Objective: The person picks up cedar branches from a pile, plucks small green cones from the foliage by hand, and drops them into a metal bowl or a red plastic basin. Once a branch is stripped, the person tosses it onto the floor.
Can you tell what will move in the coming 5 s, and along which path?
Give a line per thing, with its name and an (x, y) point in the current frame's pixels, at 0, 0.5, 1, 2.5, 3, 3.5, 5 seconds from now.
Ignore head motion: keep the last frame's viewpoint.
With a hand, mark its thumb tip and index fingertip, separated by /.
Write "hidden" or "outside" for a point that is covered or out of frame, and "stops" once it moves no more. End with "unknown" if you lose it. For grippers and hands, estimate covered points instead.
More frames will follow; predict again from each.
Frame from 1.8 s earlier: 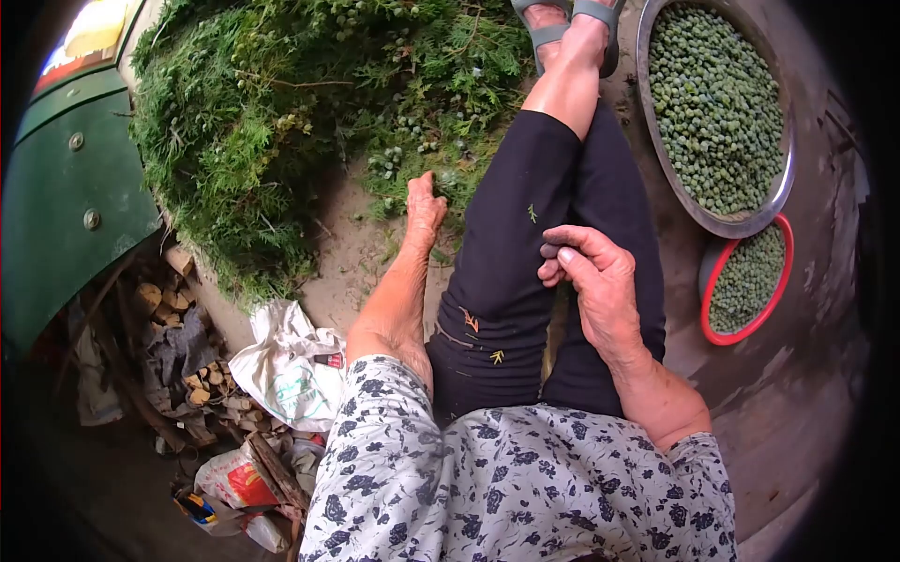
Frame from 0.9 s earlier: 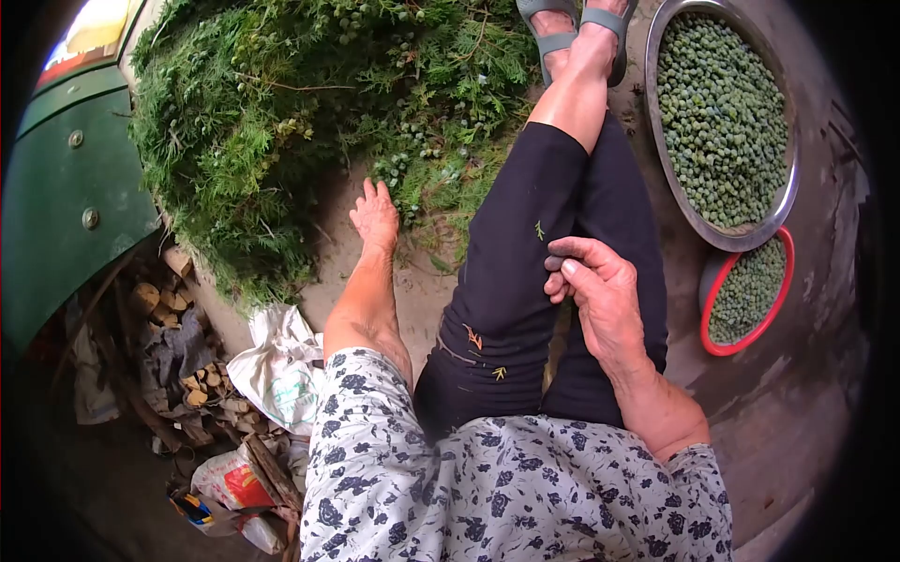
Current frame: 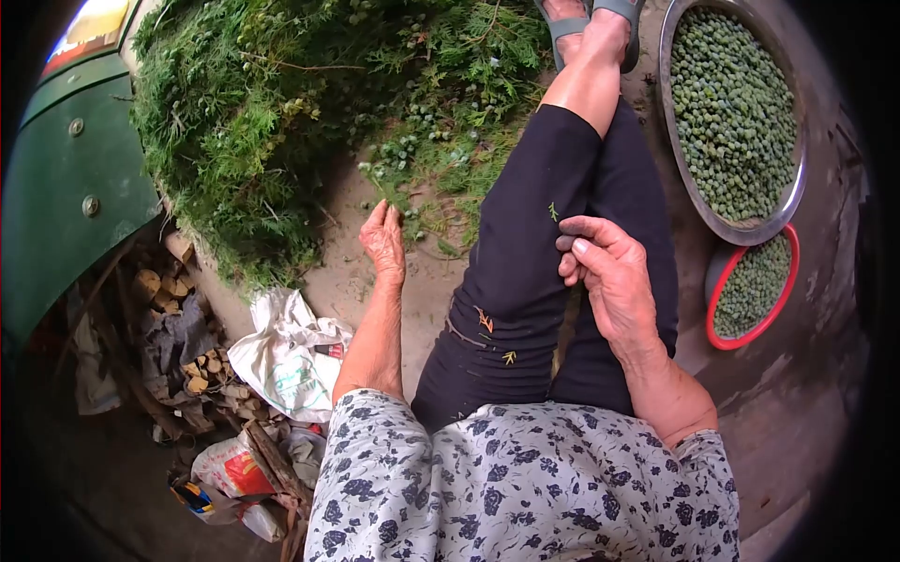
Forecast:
bunch of cedar sprigs with green cones: (415, 166) (429, 161) (426, 169) (295, 557) (308, 559) outside outside
left hand: (393, 208)/(386, 202) (451, 187)/(422, 192) (423, 183)/(421, 184) (281, 442)/(301, 449) (333, 461)/(321, 441) (429, 527)/(423, 508) (442, 508)/(425, 502)
right hand: (580, 242)/(565, 226) (582, 238)/(567, 221) (582, 235)/(567, 220) (440, 482)/(425, 471) (472, 519)/(455, 522) (471, 514)/(453, 528) (449, 503)/(444, 488)

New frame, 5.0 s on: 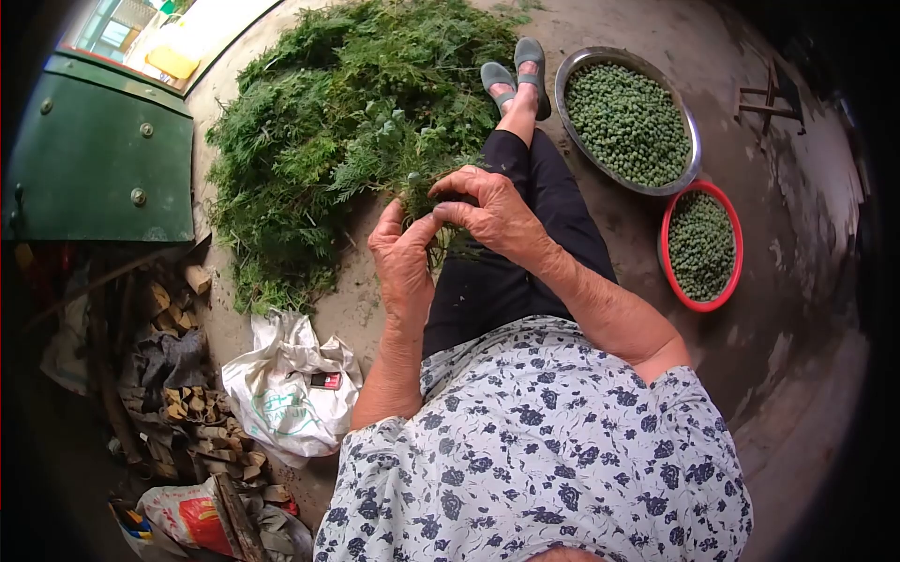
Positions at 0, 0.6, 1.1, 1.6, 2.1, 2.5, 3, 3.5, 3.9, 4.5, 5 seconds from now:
bunch of cedar sprigs with green cones: (402, 171) (409, 175) (428, 177) (432, 171) (436, 173) (416, 184) (427, 182) (434, 188) (432, 183) (431, 185) (439, 162)
left hand: (438, 213)/(427, 189) (441, 224)/(431, 199) (451, 223)/(444, 203) (449, 209)/(445, 201) (400, 195)/(412, 203) (362, 192)/(376, 210) (363, 199)/(383, 213) (386, 199)/(404, 207) (372, 198)/(389, 198) (378, 195)/(394, 194) (457, 197)/(452, 188)
right hand: (442, 208)/(439, 192) (449, 216)/(447, 201) (462, 186)/(455, 180) (476, 177)/(473, 183) (655, 98)/(659, 90) (642, 102)/(633, 101) (504, 156)/(487, 164) (507, 150)/(500, 159) (620, 111)/(596, 113) (497, 224)/(484, 212) (516, 147)/(505, 156)

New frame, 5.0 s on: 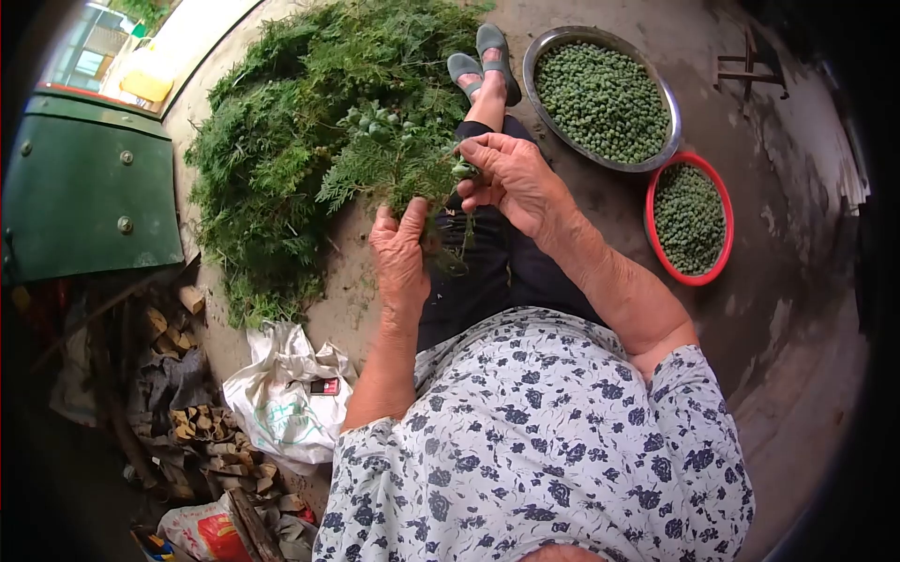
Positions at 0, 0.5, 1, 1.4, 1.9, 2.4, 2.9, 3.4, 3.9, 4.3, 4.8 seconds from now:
bunch of cedar sprigs with green cones: (394, 166) (406, 153) (397, 155) (396, 150) (403, 156) (404, 156) (412, 154) (406, 159) (411, 157) (411, 158) (427, 154)
left hand: (416, 199)/(412, 190) (440, 210)/(432, 202) (430, 212)/(426, 205) (428, 205)/(421, 205) (416, 208)/(413, 210) (426, 212)/(423, 213) (435, 209)/(430, 210) (413, 209)/(413, 215) (423, 210)/(422, 213) (412, 201)/(416, 213) (403, 189)/(419, 202)
right hand: (469, 141)/(461, 152) (467, 134)/(457, 144) (441, 174)/(437, 154) (444, 156)/(445, 154) (494, 110)/(483, 118) (454, 156)/(451, 155) (461, 145)/(465, 151) (519, 110)/(511, 115) (455, 173)/(451, 154) (555, 102)/(549, 105) (667, 68)/(667, 70)

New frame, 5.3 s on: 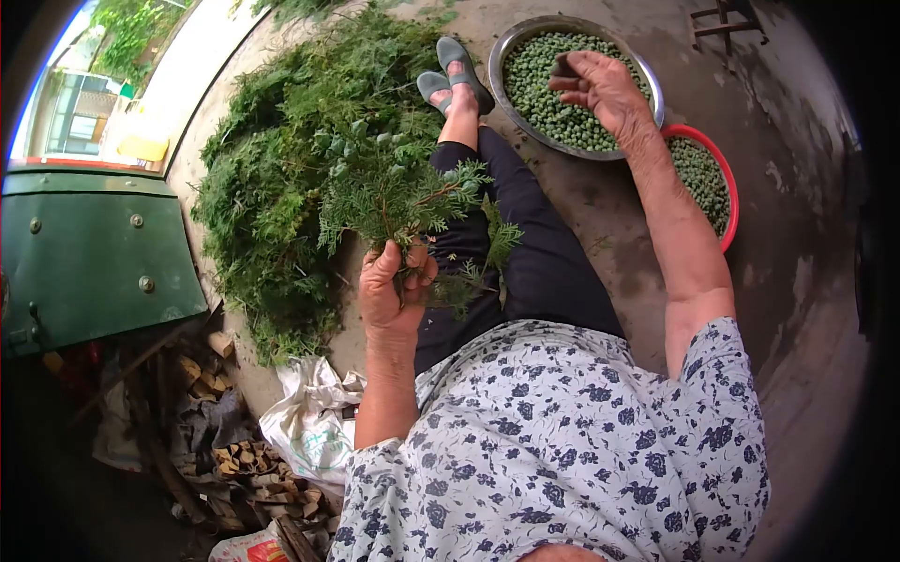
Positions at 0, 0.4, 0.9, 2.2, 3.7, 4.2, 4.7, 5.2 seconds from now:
bunch of cedar sprigs with green cones: (391, 194) (396, 194) (393, 205) (258, 276) (273, 276) (288, 270) stops
left hand: (381, 244)/(401, 241) (424, 237)/(427, 227) (403, 204)/(414, 229) (291, 277)/(294, 277) (279, 278)/(292, 296) (301, 268)/(310, 288) (306, 266)/(318, 288) (315, 264)/(321, 278)
right hand: (575, 61)/(564, 62) (480, 159)/(468, 151) (468, 236)/(456, 226) (364, 184)/(366, 180) (354, 264)/(348, 244) (357, 292)/(334, 261) (357, 288)/(339, 263) (357, 292)/(341, 270)

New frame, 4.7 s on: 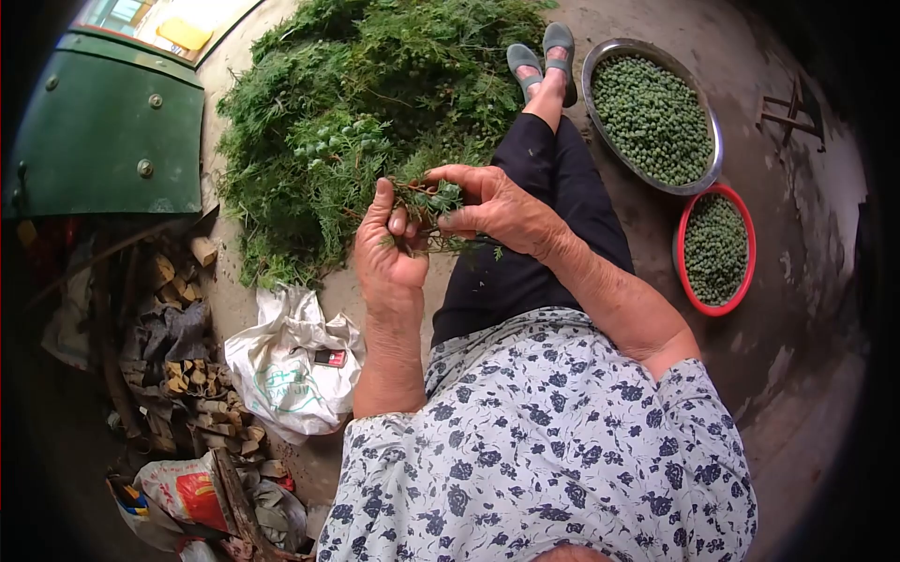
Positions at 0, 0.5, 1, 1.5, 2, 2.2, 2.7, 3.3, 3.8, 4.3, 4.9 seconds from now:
bunch of cedar sprigs with green cones: (366, 176) (364, 172) (357, 171) (354, 163) (362, 150) (314, 160) (339, 170) (352, 164) (347, 167) (382, 174) (398, 195)
left hand: (377, 179)/(382, 208) (390, 179)/(392, 198) (397, 180)/(397, 193) (403, 173)/(404, 190) (401, 161)/(400, 182) (340, 160)/(344, 183) (348, 181)/(356, 191) (326, 189)/(356, 195) (357, 185)/(380, 182) (406, 196)/(416, 184) (391, 193)/(403, 193)
right hand: (441, 221)/(422, 188) (439, 226)/(423, 196) (444, 230)/(444, 222) (450, 231)/(455, 235) (458, 233)/(449, 229) (472, 220)/(462, 232) (676, 91)/(663, 95) (703, 94)/(700, 93) (439, 158)/(429, 133) (418, 181)/(423, 168) (420, 219)/(418, 215)

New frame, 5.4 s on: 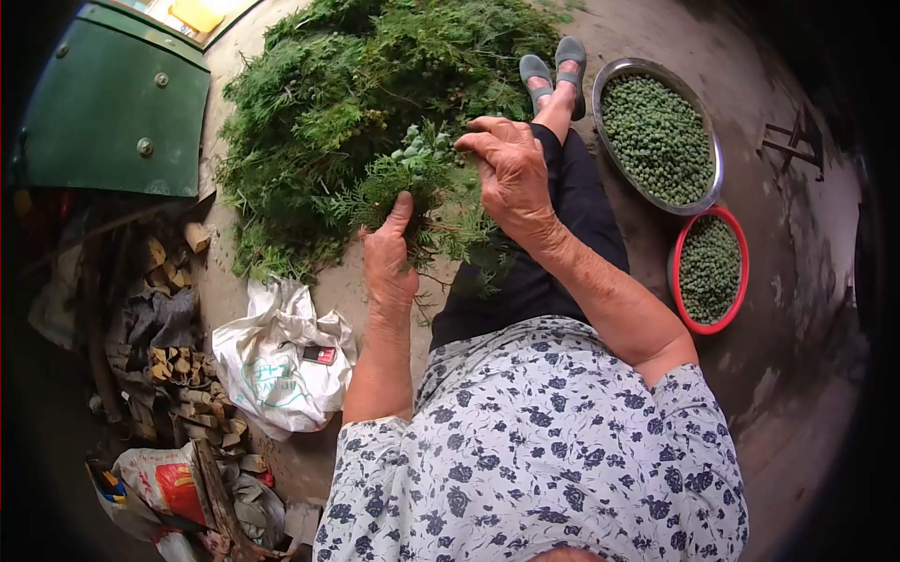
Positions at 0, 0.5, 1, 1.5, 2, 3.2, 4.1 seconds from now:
bunch of cedar sprigs with green cones: (411, 190) (413, 191) (408, 193) (410, 207) (412, 207) (415, 203) (391, 194)
left hand: (408, 198)/(408, 185) (435, 207)/(425, 189) (425, 210)/(421, 194) (416, 217)/(416, 203) (415, 227)/(415, 204) (421, 219)/(421, 203) (379, 208)/(388, 197)
right hand: (470, 155)/(467, 144) (438, 192)/(441, 168) (432, 195)/(434, 182) (435, 202)/(428, 200) (491, 164)/(485, 161) (446, 182)/(438, 178) (717, 108)/(708, 103)

